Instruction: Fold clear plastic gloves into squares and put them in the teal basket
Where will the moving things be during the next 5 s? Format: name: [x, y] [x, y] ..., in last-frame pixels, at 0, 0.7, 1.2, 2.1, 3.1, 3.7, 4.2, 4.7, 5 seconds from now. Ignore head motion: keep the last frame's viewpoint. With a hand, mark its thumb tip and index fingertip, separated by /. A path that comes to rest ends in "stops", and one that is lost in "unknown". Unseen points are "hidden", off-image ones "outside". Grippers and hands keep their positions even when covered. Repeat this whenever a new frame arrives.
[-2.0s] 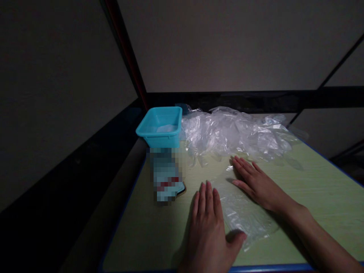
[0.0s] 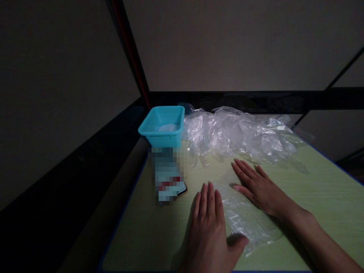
clear plastic glove: [245, 212] [242, 216] [241, 218] [245, 213] [245, 212] [247, 211] [242, 205] stops
left hand: [246, 240]/[219, 192] [248, 240]/[219, 193] [249, 240]/[218, 192] [248, 240]/[217, 190] [252, 243]/[217, 191] [252, 253]/[217, 190] [259, 257]/[217, 191] [259, 258]/[218, 190] [265, 269]/[218, 190]
right hand: [233, 188]/[231, 164] [228, 201]/[223, 168] [225, 209]/[218, 177] [236, 198]/[230, 170] [242, 190]/[233, 168] [246, 188]/[237, 168] [254, 241]/[244, 236] [246, 266]/[248, 263] [249, 258]/[247, 257]

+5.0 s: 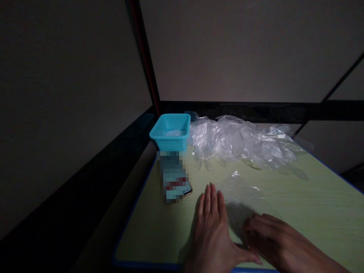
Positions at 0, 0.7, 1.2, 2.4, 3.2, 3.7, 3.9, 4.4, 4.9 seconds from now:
left hand: [266, 268]/[220, 192] [254, 260]/[220, 192] [252, 249]/[221, 191] [261, 266]/[220, 189] [260, 259]/[222, 190] [255, 249]/[220, 190] [252, 246]/[220, 190] [248, 250]/[220, 190] [230, 236]/[221, 191]
right hand: [250, 253]/[248, 254] [244, 245]/[241, 246] [243, 248]/[242, 252] [242, 252]/[240, 250] [245, 249]/[241, 249] [247, 251]/[240, 249] [246, 249]/[241, 250] [241, 243]/[244, 251] [243, 250]/[244, 255]

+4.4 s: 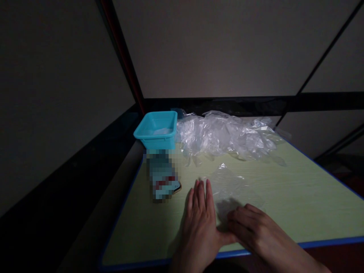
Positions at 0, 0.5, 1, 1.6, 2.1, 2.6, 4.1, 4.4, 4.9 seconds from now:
clear plastic glove: [230, 195] [230, 195] [231, 195] [232, 195] [230, 194] [233, 205] [241, 193] [239, 194] [224, 211]
left hand: [235, 237]/[209, 184] [219, 226]/[209, 184] [223, 226]/[211, 184] [234, 230]/[213, 185] [207, 208]/[215, 194] [211, 205]/[220, 208] [210, 207]/[208, 192] [209, 208]/[210, 195] [207, 206]/[208, 199]
right hand: [228, 231]/[232, 237] [230, 237]/[231, 241] [234, 240]/[230, 240] [236, 235]/[231, 232] [250, 231]/[234, 224] [271, 230]/[259, 220] [250, 175]/[246, 172] [253, 181]/[247, 181] [265, 220]/[249, 208]

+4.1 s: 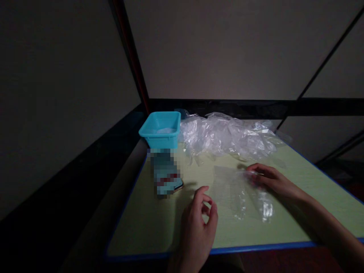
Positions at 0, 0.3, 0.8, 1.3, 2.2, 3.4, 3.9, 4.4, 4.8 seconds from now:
clear plastic glove: [242, 193] [240, 194] [225, 209] [227, 210] [224, 209] [225, 206] [225, 206] [220, 200] [218, 188]
left hand: [212, 204]/[210, 190] [211, 205]/[212, 193] [209, 203]/[210, 197] [210, 204]/[215, 199] [204, 212]/[213, 212] [204, 209]/[212, 210] [199, 203]/[205, 204] [198, 200]/[201, 201] [196, 199]/[199, 194]
right hand: [251, 175]/[248, 172] [254, 181]/[248, 181] [265, 218]/[250, 207] [237, 216]/[221, 178] [272, 235]/[250, 229] [250, 205]/[237, 202] [249, 204]/[235, 201] [242, 194]/[232, 191] [235, 184]/[230, 179]

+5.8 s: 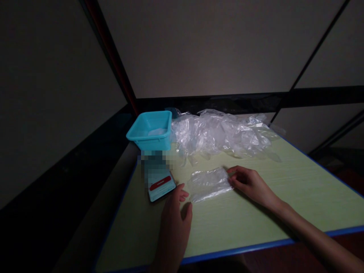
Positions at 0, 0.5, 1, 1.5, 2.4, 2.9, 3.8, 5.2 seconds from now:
left hand: [187, 203]/[185, 187] [188, 204]/[185, 185] [188, 204]/[187, 187] [187, 202]/[184, 186] [201, 214]/[207, 207] [206, 223]/[214, 205] [238, 246]/[231, 200] [213, 225]/[218, 209]
right hand: [230, 180]/[227, 177] [230, 181]/[227, 177] [231, 180]/[228, 174] [232, 182]/[233, 173] [245, 236]/[241, 220] [243, 232]/[229, 225] [239, 219]/[230, 204] [236, 219]/[230, 199]

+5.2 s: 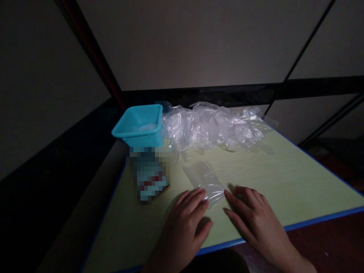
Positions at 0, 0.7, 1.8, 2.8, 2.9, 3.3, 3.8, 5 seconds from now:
left hand: [206, 219]/[212, 204] [208, 238]/[219, 212] [206, 234]/[215, 210] [201, 234]/[210, 201] [203, 235]/[211, 200] [220, 212]/[226, 188] [221, 200]/[222, 176] [204, 208]/[209, 202]
right hand: [229, 212]/[223, 193] [231, 210]/[224, 193] [224, 231]/[216, 202] [218, 237]/[214, 203] [218, 236]/[214, 203] stops

